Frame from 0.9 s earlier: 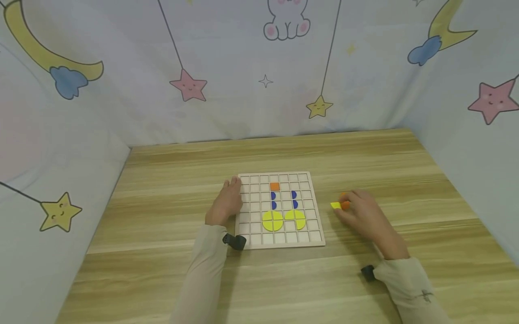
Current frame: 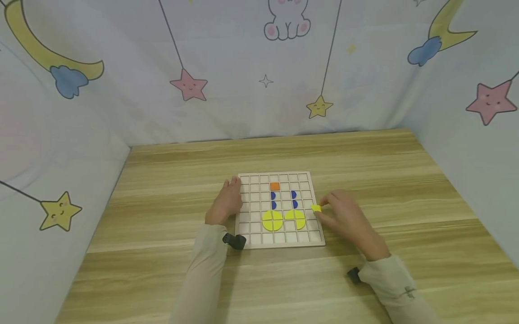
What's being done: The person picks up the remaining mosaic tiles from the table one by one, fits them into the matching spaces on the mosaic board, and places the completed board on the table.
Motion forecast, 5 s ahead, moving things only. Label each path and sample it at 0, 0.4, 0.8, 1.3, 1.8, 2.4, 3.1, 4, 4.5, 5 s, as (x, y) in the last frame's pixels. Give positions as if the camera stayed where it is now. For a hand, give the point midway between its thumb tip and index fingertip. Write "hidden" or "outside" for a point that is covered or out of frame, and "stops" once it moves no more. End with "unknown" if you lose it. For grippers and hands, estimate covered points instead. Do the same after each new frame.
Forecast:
yellow quarter-circle tile: (316, 208) (308, 212) (300, 217) (292, 223) stops
right hand: (313, 209) (305, 213) (297, 220) (288, 225) (287, 224) (288, 222) (311, 205) (340, 194) (342, 198) (337, 194)

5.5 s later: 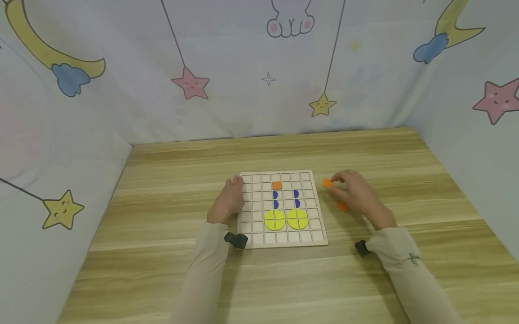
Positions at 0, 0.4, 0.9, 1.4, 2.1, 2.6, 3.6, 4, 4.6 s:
orange square tile: (328, 184) (315, 181) (300, 182) (289, 183) stops
right hand: (325, 185) (312, 183) (298, 183) (286, 183) (284, 184) (284, 184) (310, 182) (326, 188) (335, 198)

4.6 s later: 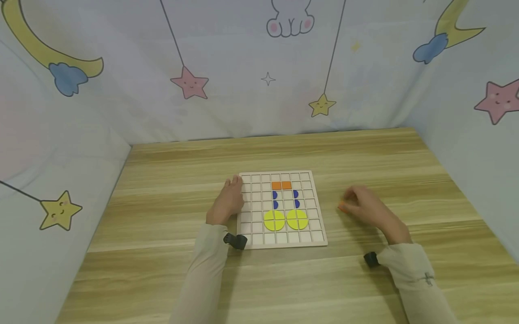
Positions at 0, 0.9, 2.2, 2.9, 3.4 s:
orange square tile: (343, 207) (344, 205) (328, 185) (303, 185) (297, 184)
right hand: (336, 199) (339, 207) (325, 186) (299, 185) (293, 185)

